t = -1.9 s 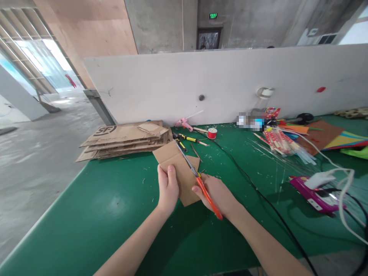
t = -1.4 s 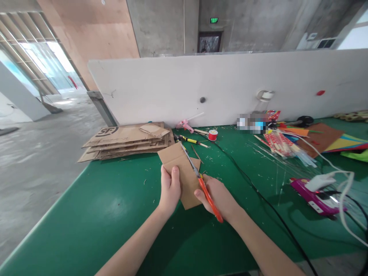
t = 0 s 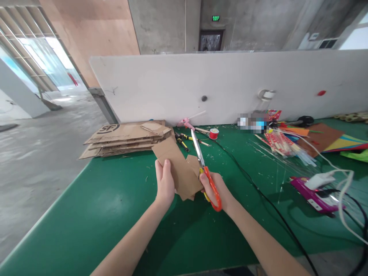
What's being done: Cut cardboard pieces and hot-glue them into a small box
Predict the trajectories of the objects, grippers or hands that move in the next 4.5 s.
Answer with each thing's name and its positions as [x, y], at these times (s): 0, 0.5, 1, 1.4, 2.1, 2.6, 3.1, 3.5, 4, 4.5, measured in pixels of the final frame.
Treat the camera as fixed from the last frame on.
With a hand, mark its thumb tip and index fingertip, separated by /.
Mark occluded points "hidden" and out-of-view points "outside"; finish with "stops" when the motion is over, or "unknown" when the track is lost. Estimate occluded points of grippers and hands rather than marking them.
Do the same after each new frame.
scissors with orange and yellow handles: [205, 169] [213, 164] [225, 161] [216, 166] [228, 160] [223, 158] [220, 157] [212, 160] [207, 162] [205, 165]
plain cardboard rectangle: [178, 169] [183, 164] [201, 176] [194, 182] [207, 177] [204, 178] [203, 181] [197, 179] stops
cardboard rectangle with printed lines: [193, 166] [193, 166] [193, 166] [191, 171] [189, 176] [182, 176] [180, 175] [177, 178] stops
narrow taped cardboard strip: [153, 126] [153, 126] [153, 126] [153, 126] [153, 126] [153, 126] [153, 126] [153, 126] [152, 124] [141, 116]
left hand: [168, 161]/[169, 161] [185, 168]/[179, 166] [187, 166]/[190, 158] [191, 167]/[191, 168] [192, 182]/[190, 171] [185, 179]/[179, 172] [201, 194]/[200, 175] [178, 160]/[176, 151] [163, 132]/[151, 127] [153, 125]/[149, 124]
right hand: [198, 173]/[204, 186] [211, 160]/[198, 169] [209, 164]/[203, 161] [201, 173]/[196, 165] [215, 166]/[219, 169] [209, 165]/[211, 167] [212, 164]/[214, 167] [208, 166]/[216, 169] [204, 168]/[210, 170] [202, 171]/[208, 170]

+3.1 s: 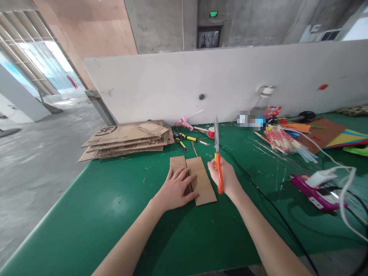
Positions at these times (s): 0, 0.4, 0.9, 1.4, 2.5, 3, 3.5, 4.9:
scissors with orange and yellow handles: [218, 156] [210, 160] [205, 162] [203, 164] [204, 165] [210, 163] [192, 133] [215, 156]
narrow taped cardboard strip: [151, 126] [151, 126] [149, 125] [137, 117] [169, 138] stops
left hand: [199, 194]/[198, 174] [176, 160]/[174, 151] [161, 133]/[149, 128] [150, 125]/[147, 125] [171, 149]/[171, 147] [170, 151]/[171, 150] [170, 151]/[171, 151] [166, 133]/[165, 133]
right hand: [210, 163]/[212, 166] [206, 166]/[214, 168] [202, 168]/[209, 169] [199, 171]/[206, 169] [201, 172]/[206, 171] [206, 170]/[213, 167] [180, 139]/[185, 139] [212, 167]/[218, 159]

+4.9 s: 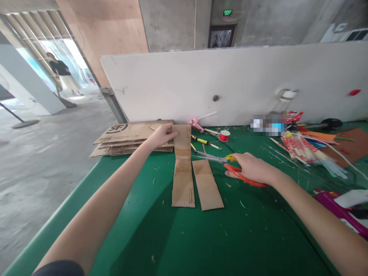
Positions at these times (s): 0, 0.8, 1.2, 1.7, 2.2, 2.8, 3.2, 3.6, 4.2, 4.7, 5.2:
scissors with orange and yellow handles: [229, 162] [220, 152] [214, 151] [228, 160] [236, 165] stops
plain cardboard rectangle: [208, 184] [208, 184] [208, 184] [208, 184] [208, 184] [205, 183] [205, 182] [207, 171] [207, 162] [197, 184] [197, 185]
left hand: [179, 135]/[178, 135] [179, 134]/[178, 135] [179, 134]/[177, 134] [180, 137]/[178, 135] [181, 145]/[180, 141] [180, 145]/[180, 141] [181, 145]/[180, 143] [181, 147]/[180, 146] [181, 147]/[180, 146] [184, 155]/[183, 150] [180, 162]/[183, 155]
right hand: [226, 174]/[232, 166] [217, 163]/[225, 154] [211, 161]/[219, 152] [226, 169]/[233, 162] [240, 172]/[250, 169] [197, 185]/[202, 178] [198, 185]/[202, 175] [199, 185]/[202, 171] [210, 168]/[205, 155] [194, 170]/[192, 157] [192, 170]/[191, 157]

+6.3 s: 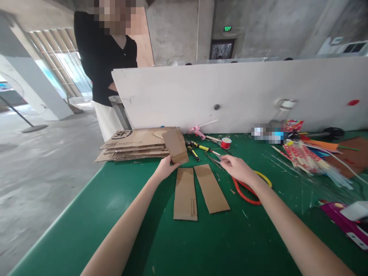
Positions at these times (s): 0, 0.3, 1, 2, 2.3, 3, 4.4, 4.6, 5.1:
narrow taped cardboard strip: [175, 146] [182, 144] [167, 139] [163, 133] [155, 139] [164, 149] [168, 157] [180, 163] [196, 160]
pink hot glue gun: [196, 131] [197, 130] hidden [200, 151] [202, 161] [202, 171] hidden [211, 168] [212, 163]
left hand: [180, 164]/[180, 159] [186, 161]/[185, 154] [176, 153]/[175, 150] [170, 143]/[166, 145] [171, 153]/[169, 151] [173, 162]/[171, 162] [170, 164]/[168, 168] [179, 170]/[174, 175] [189, 186]/[178, 174]
right hand: [220, 161]/[217, 159] [200, 135]/[203, 133] unknown

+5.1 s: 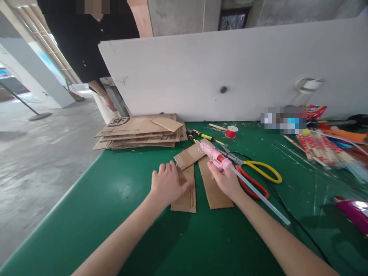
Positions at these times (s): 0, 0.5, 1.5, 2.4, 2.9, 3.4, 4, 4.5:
cardboard rectangle with printed lines: [184, 186] [158, 158] [176, 172] stops
pink hot glue gun: [214, 154] [211, 158] [216, 164] [216, 164] [217, 166] stops
left hand: [188, 178]/[177, 165] [154, 170]/[156, 165] [180, 188]/[176, 158] stops
right hand: [208, 163]/[213, 171] [206, 164]/[209, 170] [212, 169]/[215, 181] [211, 169]/[215, 179] [211, 171]/[217, 184] [211, 171]/[218, 185] [210, 172]/[219, 186] [206, 177]/[218, 188]

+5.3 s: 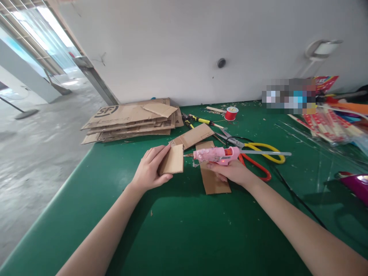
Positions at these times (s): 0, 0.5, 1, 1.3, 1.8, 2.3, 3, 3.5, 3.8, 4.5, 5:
right hand: [205, 165]/[207, 170] [205, 167]/[206, 171] [205, 170]/[202, 168] [205, 172]/[200, 169] [205, 169]/[207, 170] [205, 167]/[203, 168] [204, 168]/[207, 171] [204, 165]/[207, 170] [204, 168]/[199, 166] [204, 166]/[208, 171] [204, 167]/[198, 162]

